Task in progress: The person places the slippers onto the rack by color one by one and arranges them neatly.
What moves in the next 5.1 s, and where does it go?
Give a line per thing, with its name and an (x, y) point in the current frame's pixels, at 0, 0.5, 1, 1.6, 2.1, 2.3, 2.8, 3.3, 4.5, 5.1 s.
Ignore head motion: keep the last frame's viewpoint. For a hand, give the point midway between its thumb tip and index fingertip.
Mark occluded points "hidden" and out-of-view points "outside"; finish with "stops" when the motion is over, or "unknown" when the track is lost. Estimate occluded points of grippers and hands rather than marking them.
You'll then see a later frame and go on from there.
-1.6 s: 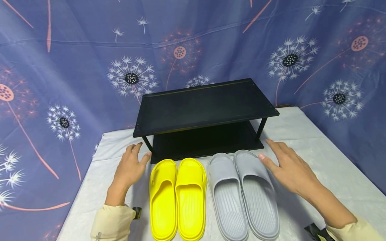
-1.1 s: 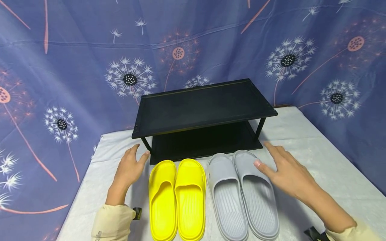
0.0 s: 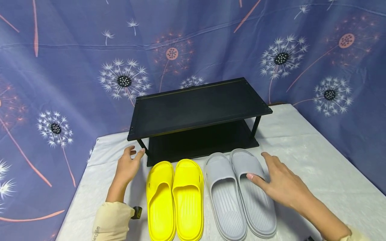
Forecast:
right hand: (261, 164) (260, 168) (260, 174) (262, 180) (264, 187) (265, 194) (265, 200) (264, 206) stops

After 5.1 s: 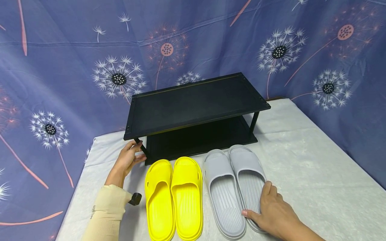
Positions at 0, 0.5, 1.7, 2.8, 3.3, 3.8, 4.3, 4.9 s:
gray right-foot slipper: (251, 187) (251, 187) (252, 185) (255, 179) (255, 175) (255, 172) (255, 169) (258, 163)
right hand: (260, 201) (261, 201) (264, 198) (270, 192) (271, 187) (272, 182) (273, 179) (277, 175)

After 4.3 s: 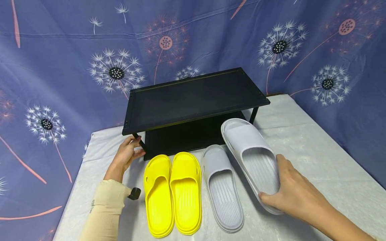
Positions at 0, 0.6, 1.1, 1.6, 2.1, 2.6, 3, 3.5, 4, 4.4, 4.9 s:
gray right-foot slipper: (255, 165) (257, 159) (257, 156) (258, 145) (261, 137) (262, 130) (262, 126) (261, 117) (260, 110) (259, 106) (255, 100)
right hand: (272, 175) (276, 171) (277, 167) (278, 158) (280, 151) (282, 146) (282, 142) (281, 133) (281, 122) (278, 116) (273, 110)

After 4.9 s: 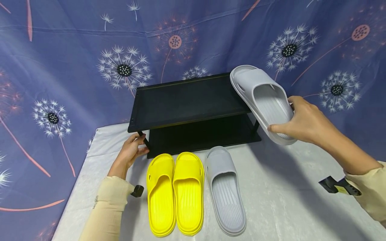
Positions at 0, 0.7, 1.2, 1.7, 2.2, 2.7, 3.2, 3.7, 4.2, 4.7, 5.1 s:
gray right-foot slipper: (264, 103) (259, 94) (255, 92) (254, 91) stops
right hand: (283, 113) (275, 104) (272, 99) (270, 96) (267, 98) (266, 97) (264, 97) (263, 97) (262, 99) (264, 99) (265, 98)

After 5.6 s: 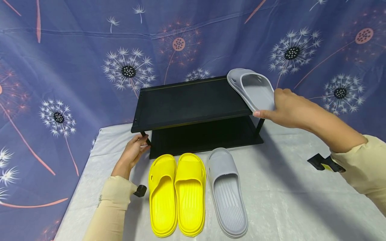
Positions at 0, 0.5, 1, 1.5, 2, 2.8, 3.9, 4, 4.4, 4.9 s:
right hand: (270, 105) (271, 114) (264, 120) (260, 137) (257, 152) (248, 173) (239, 196) (238, 196) (237, 199) (236, 203)

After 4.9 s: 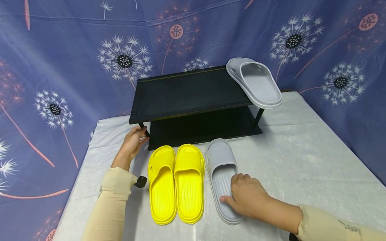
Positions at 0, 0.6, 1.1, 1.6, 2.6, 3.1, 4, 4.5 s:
gray left-foot slipper: (225, 181) (225, 181) (224, 180) (223, 180) (223, 179) (225, 176) (228, 173) (230, 171)
right hand: (234, 193) (230, 199) (229, 198) (228, 196) (231, 193) (234, 191) (241, 183) (245, 183)

